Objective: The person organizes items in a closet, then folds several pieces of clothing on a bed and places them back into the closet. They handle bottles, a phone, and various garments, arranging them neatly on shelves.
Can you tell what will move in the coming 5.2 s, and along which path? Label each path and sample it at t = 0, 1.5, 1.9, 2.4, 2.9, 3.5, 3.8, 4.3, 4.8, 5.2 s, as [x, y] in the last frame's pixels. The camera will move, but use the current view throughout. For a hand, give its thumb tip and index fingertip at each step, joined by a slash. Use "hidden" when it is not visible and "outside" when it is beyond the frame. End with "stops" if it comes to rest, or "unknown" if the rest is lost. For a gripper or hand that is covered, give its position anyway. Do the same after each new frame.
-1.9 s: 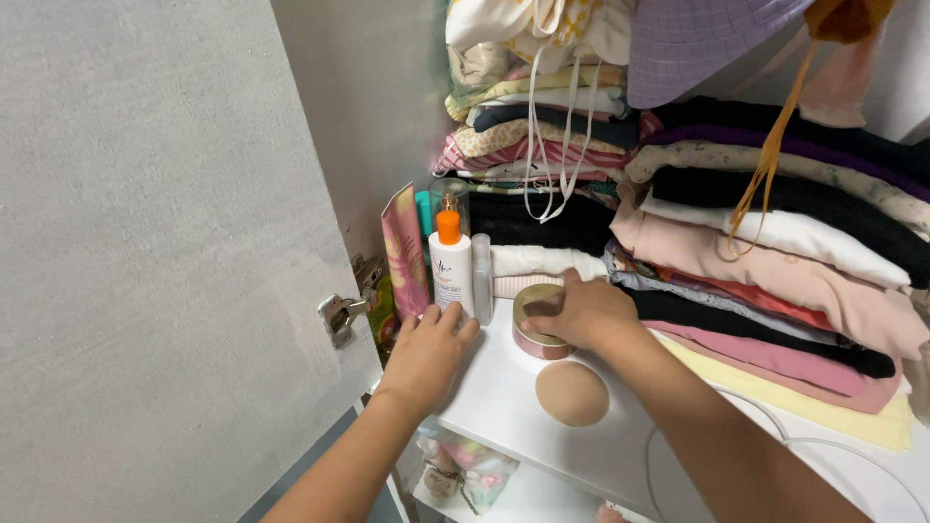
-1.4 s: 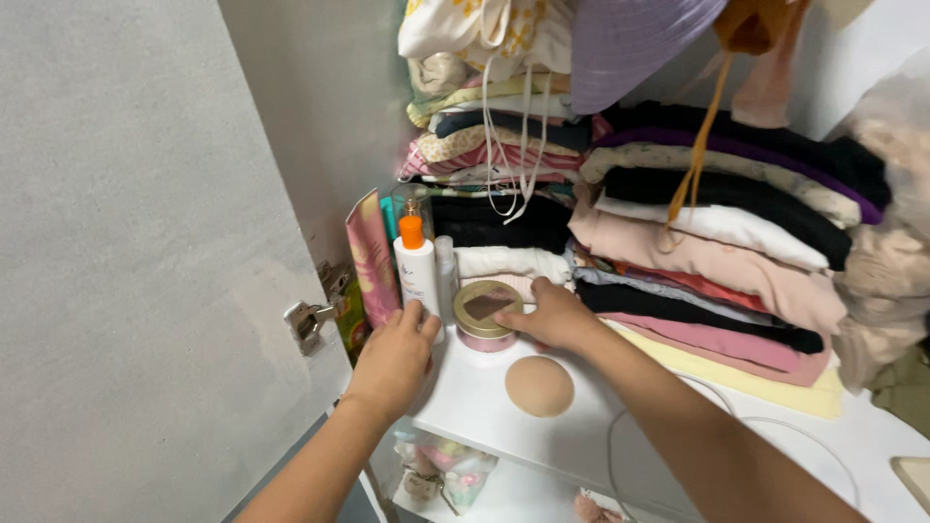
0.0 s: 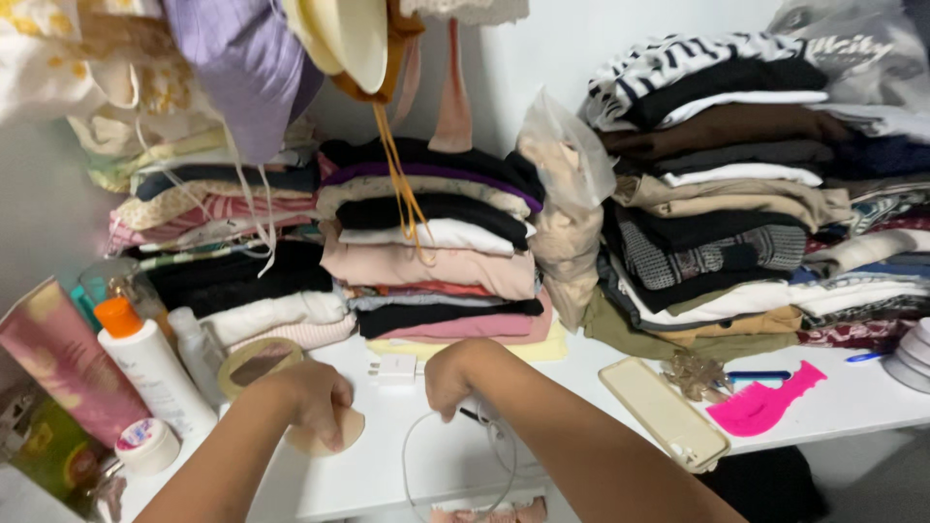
white charger with cable: [440, 411] [419, 364] hidden hidden hidden hidden hidden hidden hidden hidden
stack of folded pink, black and white clothes: [436, 247] [449, 243] [452, 238] [454, 238] [481, 221] outside outside hidden hidden hidden
white dress on yellow hanger: [472, 9] [472, 9] [472, 9] [472, 9] [472, 9] [472, 9] outside outside outside hidden
bunch of small colorful dresses on hangers: [203, 65] [203, 65] [203, 65] [203, 65] [203, 65] hidden outside outside outside outside
left hand: [330, 450]/[341, 413] [444, 307]/[444, 226] [460, 298]/[453, 242] [392, 254]/[379, 250] [439, 175]/[455, 144] unknown
right hand: [451, 419]/[453, 411] [460, 208]/[446, 125] [464, 195]/[448, 146] [483, 213]/[471, 177] [621, 38]/outside outside outside outside outside unknown

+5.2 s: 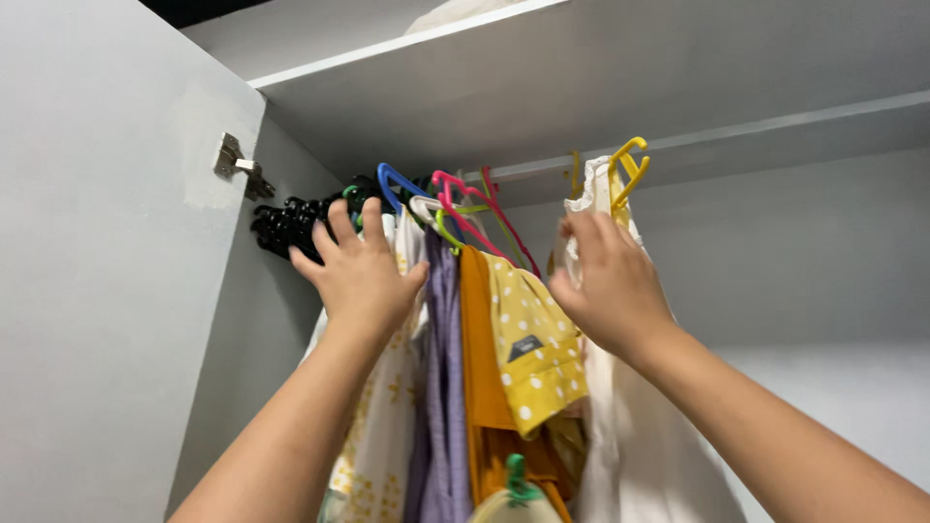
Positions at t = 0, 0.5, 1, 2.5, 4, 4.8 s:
pink plastic hanger: [477, 215] [493, 234] [503, 149] [396, 219] [394, 230] hidden
white dress on yellow hanger: [632, 385] [454, 283] [454, 283] [454, 283] [558, 346] [569, 364]
bunch of small colorful dresses on hangers: [429, 370] [478, 364] [473, 362] [465, 346] [454, 381] [438, 420]
left hand: [419, 267]/[370, 199] [425, 339]/[427, 274] [429, 345]/[433, 281] [480, 360]/[507, 303] [418, 357]/[379, 319] [391, 373]/[374, 305]
right hand: [563, 270]/[570, 233] [462, 190]/[470, 197] [554, 80]/[534, 96] [436, 159]/[427, 157] [538, 291]/[546, 289] [547, 434]/[547, 400]

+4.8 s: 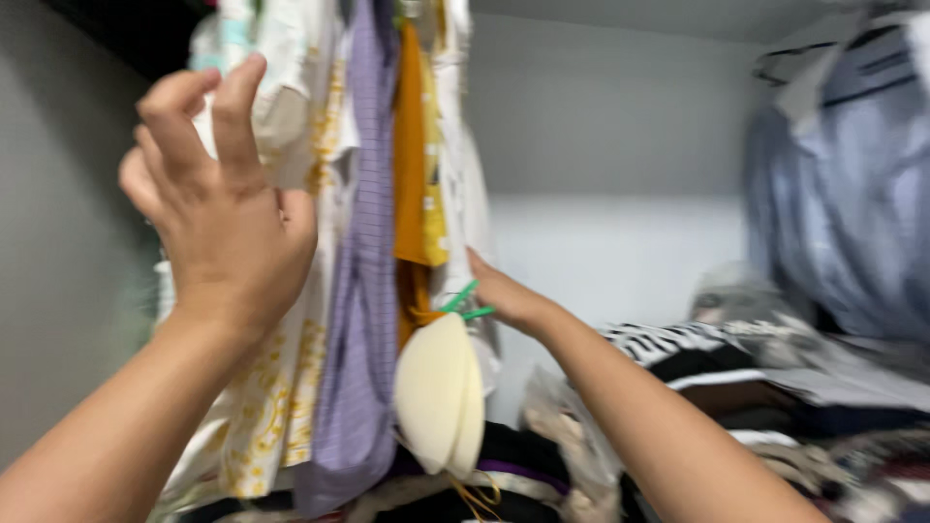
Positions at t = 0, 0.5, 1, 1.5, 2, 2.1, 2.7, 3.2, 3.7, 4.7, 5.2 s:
white dress on yellow hanger: [468, 203] [493, 339] [493, 339] [493, 339] [493, 339] [493, 339] [493, 339] [493, 339] [493, 339] hidden hidden
left hand: [279, 197]/[254, 80] [627, 368]/[638, 336] [735, 520]/[746, 459] outside/[747, 464] outside/[754, 498] outside/[752, 497] outside outside unknown
right hand: [446, 273]/[438, 241] [664, 454]/[632, 375] outside outside/[859, 462] outside/[730, 463] outside/[730, 461] outside outside outside unknown

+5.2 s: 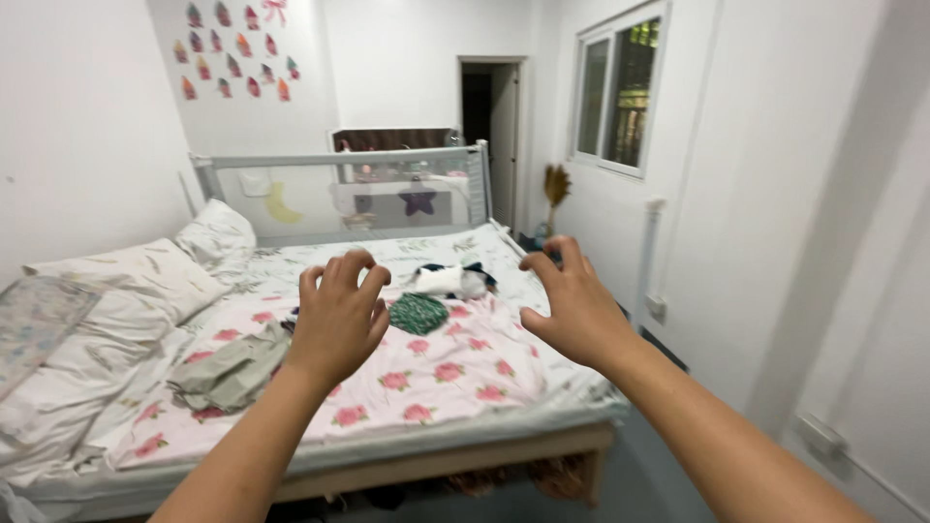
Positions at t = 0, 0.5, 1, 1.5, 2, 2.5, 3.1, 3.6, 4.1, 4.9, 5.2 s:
folded purple and light blue garments: [322, 313] [322, 313] [322, 313] [322, 313] [313, 308] [322, 283] [312, 314] [310, 300] [318, 318] [311, 283] [311, 283]
folded red patterned garment: [349, 301] [349, 301] [349, 301] [349, 301] [349, 301] [349, 301] [346, 306] [343, 291] [360, 317] stops
folded green floral garment: [417, 312] [417, 312] [417, 312] [417, 312] [417, 312] [417, 312] [417, 312] [417, 312] [418, 310] [324, 261] [317, 305]
left hand: [381, 303]/[385, 280] [320, 246]/[319, 238] [295, 260]/[291, 257] [300, 331]/[299, 338] [306, 324]/[311, 330] [314, 284]/[318, 285] [304, 320]/[286, 336] [300, 306]/[301, 316] [301, 328]/[293, 343] [294, 259]/[309, 266] [302, 317]/[307, 319]
right hand: [530, 313]/[527, 267] [495, 269]/[501, 258] [420, 263]/[420, 255] [347, 298]/[340, 288] [326, 307]/[317, 300] [341, 275]/[330, 289] [337, 299]/[359, 299] [336, 300]/[339, 304] [404, 327]/[410, 306] [336, 258]/[322, 246] [342, 292]/[325, 292]

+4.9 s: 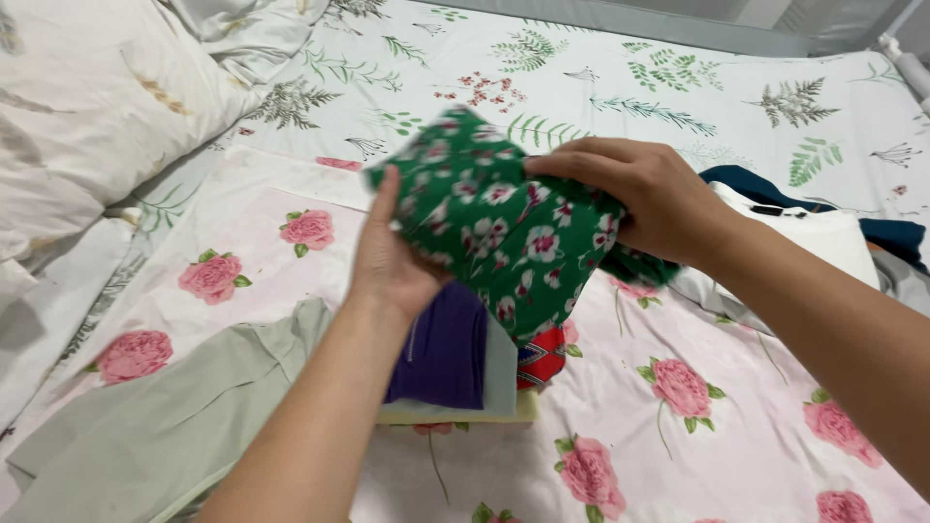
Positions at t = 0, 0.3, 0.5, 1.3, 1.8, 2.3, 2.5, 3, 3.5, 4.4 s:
folded green floral garment: [509, 218] [443, 322] [433, 326] [444, 322] stops
folded white top and grey-teal garment: [814, 244] [814, 244] [814, 244] [814, 244] [804, 268] [808, 285] [770, 334] [746, 320] stops
sage green garment: [167, 429] [167, 429] [167, 429] [167, 429] [167, 429] [167, 429] [167, 429] [186, 442] [213, 447] hidden
left hand: [389, 175]/[442, 191] [392, 349]/[405, 343] [384, 385]/[388, 382] [520, 327]/[484, 279] [518, 316]/[477, 275] [516, 317]/[475, 277] [513, 316]/[475, 281] [358, 355]/[339, 327] [208, 440]/[225, 409] unknown
right hand: [574, 231]/[529, 163] [530, 300]/[475, 286] [518, 313]/[489, 285] [694, 303]/[687, 307] [775, 293]/[734, 312] [801, 315]/[786, 312] [776, 407]/[772, 428] [610, 366]/[606, 378] [433, 368]/[434, 360] unknown

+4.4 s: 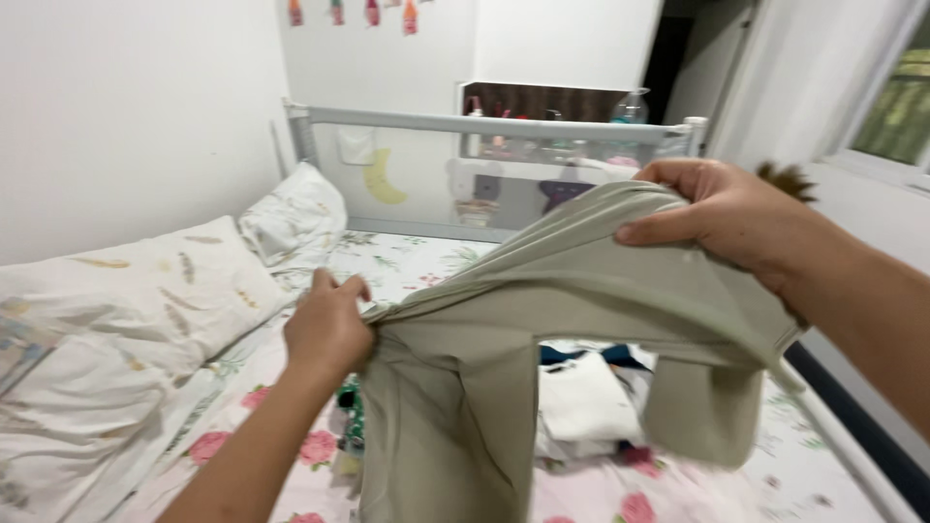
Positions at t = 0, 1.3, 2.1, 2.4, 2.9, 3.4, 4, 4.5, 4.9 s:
sage green garment: [523, 320] [666, 479] [592, 467] [673, 400] [706, 508] [830, 455] [700, 440] [603, 416] [650, 486]
left hand: [355, 323]/[364, 299] [665, 316]/[700, 308] [593, 286]/[604, 269] [586, 330]/[584, 338] [621, 408]/[618, 399] outside/[916, 219] [838, 233]/[798, 248] [872, 206]/[800, 204] [784, 426]/[716, 407]
right hand: [618, 240]/[623, 215] [787, 459]/[790, 372] outside outside outside outside outside outside/[812, 477] [760, 292]/[749, 291]

